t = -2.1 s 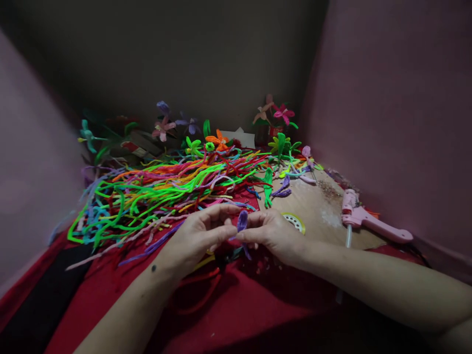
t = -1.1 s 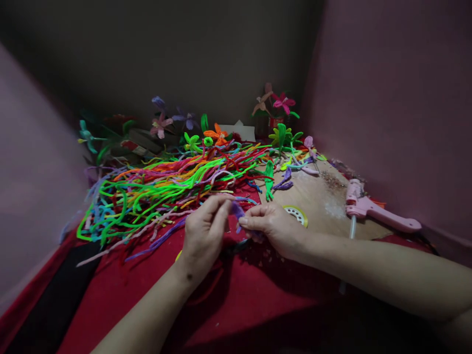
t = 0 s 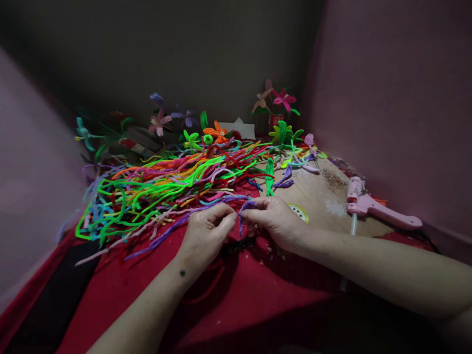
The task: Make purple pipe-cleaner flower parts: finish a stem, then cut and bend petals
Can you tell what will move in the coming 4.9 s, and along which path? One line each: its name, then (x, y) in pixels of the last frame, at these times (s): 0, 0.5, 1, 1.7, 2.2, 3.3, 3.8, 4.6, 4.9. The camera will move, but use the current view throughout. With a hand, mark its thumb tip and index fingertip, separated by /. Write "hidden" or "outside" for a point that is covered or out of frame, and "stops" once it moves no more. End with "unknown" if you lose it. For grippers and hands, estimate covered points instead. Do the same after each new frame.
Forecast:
purple pipe-cleaner petal: (246, 206) (249, 205) (250, 205) (251, 198) (254, 205) (268, 177) (290, 185) stops
left hand: (236, 215)/(238, 226) (241, 222)/(243, 228) (247, 220)/(244, 230) (235, 206)/(242, 217) (243, 220)/(239, 241) (267, 186)/(259, 195) (261, 177)/(257, 181) (194, 217)/(195, 220) (190, 208)/(191, 213)
right hand: (241, 215)/(245, 220) (243, 214)/(250, 220) (243, 211)/(247, 218) (244, 206)/(248, 210) (241, 216)/(244, 218) (233, 254)/(242, 256) (238, 254)/(250, 256) (273, 163)/(281, 172) (267, 172)/(266, 178)

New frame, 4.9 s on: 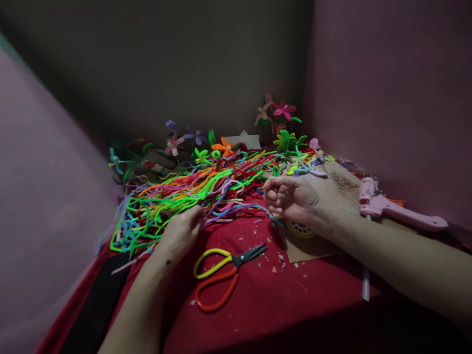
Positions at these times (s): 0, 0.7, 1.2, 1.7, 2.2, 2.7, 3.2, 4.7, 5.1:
purple pipe cleaner: (215, 218) (215, 218) (208, 224) (239, 222) (249, 226) (246, 224) (249, 229) (236, 220) (241, 223)
left hand: (205, 219)/(206, 224) (190, 205)/(191, 205) (206, 227)/(209, 230) (237, 227)/(237, 233) (247, 234)/(249, 214) (246, 223)/(251, 227) (247, 217)/(250, 214) (249, 221)/(249, 222) (244, 218)/(245, 221)
right hand: (272, 181)/(271, 187) (264, 200)/(264, 205) (263, 201)/(262, 206) (247, 221)/(243, 222) (251, 210)/(254, 214) (252, 208)/(249, 210) (249, 231)/(252, 239) (247, 224)/(254, 225) (252, 233)/(259, 238)

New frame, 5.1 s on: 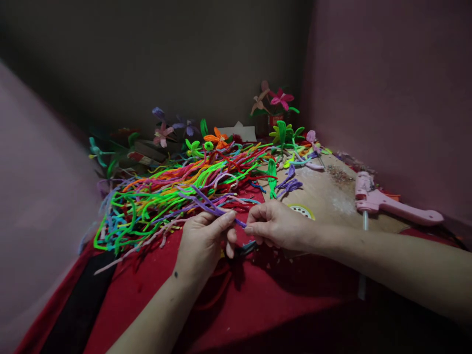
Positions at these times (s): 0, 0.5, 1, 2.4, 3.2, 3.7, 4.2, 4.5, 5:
purple pipe cleaner: (233, 219) (233, 217) (234, 216) (239, 243) (239, 224) (236, 221) (235, 232) (242, 235) (241, 238)
left hand: (237, 214)/(238, 217) (235, 213)/(232, 215) (239, 214)/(234, 223) (244, 241)/(234, 252) (242, 229)/(238, 243) (234, 226)/(236, 230) (237, 234)/(236, 244) (235, 229)/(234, 239) (238, 228)/(233, 240)
right hand: (245, 230)/(252, 235) (242, 227)/(244, 225) (241, 226)/(245, 233) (253, 244)/(250, 250) (251, 237)/(250, 246) (243, 228)/(245, 234) (244, 233)/(235, 231) (244, 231)/(239, 236) (243, 242)/(243, 246)

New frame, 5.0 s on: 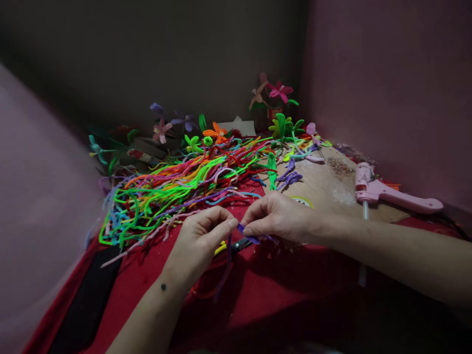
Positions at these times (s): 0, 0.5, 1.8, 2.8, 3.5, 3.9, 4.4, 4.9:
purple pipe cleaner: (241, 229) (241, 224) (242, 219) (246, 203) (248, 196) (246, 198) (245, 204) (248, 206)
left hand: (238, 219)/(233, 231) (236, 215)/(234, 223) (239, 210)/(239, 214) (251, 220)/(247, 228) (252, 223)/(244, 228) (247, 219)/(244, 226) (238, 226)/(243, 219) (241, 230)/(250, 225)
right hand: (244, 232)/(243, 236) (240, 231)/(245, 239) (242, 229)/(247, 244) (242, 212)/(251, 216) (247, 201)/(258, 207) (247, 205)/(250, 210) (246, 216)/(251, 220) (251, 219)/(254, 225)

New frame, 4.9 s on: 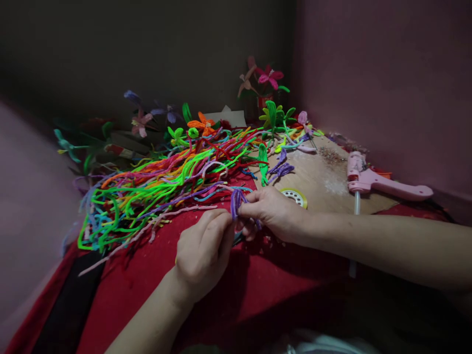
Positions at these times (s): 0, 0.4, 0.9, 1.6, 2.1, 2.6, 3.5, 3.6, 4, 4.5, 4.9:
purple pipe cleaner: (237, 203) (240, 204) (238, 202) (234, 201) (232, 200) (237, 200) (223, 192) (224, 192) (228, 196) stops
left hand: (230, 228)/(238, 223) (237, 234)/(248, 226) (235, 230)/(245, 225) (236, 216)/(233, 225) (239, 216)/(231, 217) (240, 222)/(239, 219) (223, 207)/(222, 208) (225, 208)/(224, 208) (232, 212)/(231, 209) (230, 209)/(227, 204) (232, 212)/(233, 212)
right hand: (240, 216)/(243, 223) (239, 219)/(241, 221) (238, 212)/(238, 209) (231, 212)/(233, 215) (229, 211)/(235, 217) (232, 205)/(239, 207) (233, 210)/(237, 211) (233, 205)/(237, 201) (233, 205)/(238, 206) (233, 204)/(236, 218) (230, 206)/(232, 207)

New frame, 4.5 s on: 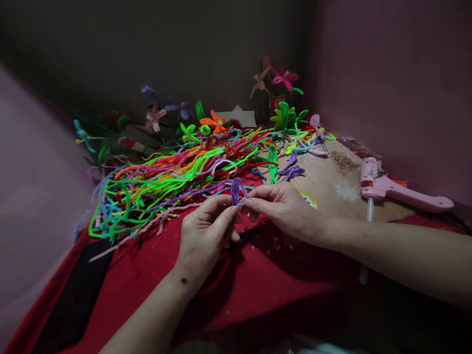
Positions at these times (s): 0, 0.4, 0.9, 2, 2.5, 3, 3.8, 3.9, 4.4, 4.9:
purple pipe cleaner: (237, 192) (240, 193) (249, 202) (235, 209) (237, 213) (241, 202) (248, 187) (247, 189) (251, 188) (240, 204)
left hand: (241, 206)/(237, 201) (243, 209)/(243, 210) (248, 214)/(245, 221) (243, 210)/(240, 211) (241, 213)/(242, 216) (240, 202)/(236, 205) (251, 208)/(251, 211) (253, 210)/(252, 217) (251, 221)/(248, 227) (244, 210)/(243, 208)
right hand: (245, 202)/(246, 216) (242, 204)/(243, 205) (244, 188)/(251, 201) (236, 225)/(246, 231) (235, 225)/(251, 232) (239, 212)/(252, 221) (242, 196)/(250, 201) (241, 199)/(247, 206) (246, 194)/(252, 201) (241, 214)/(250, 219)

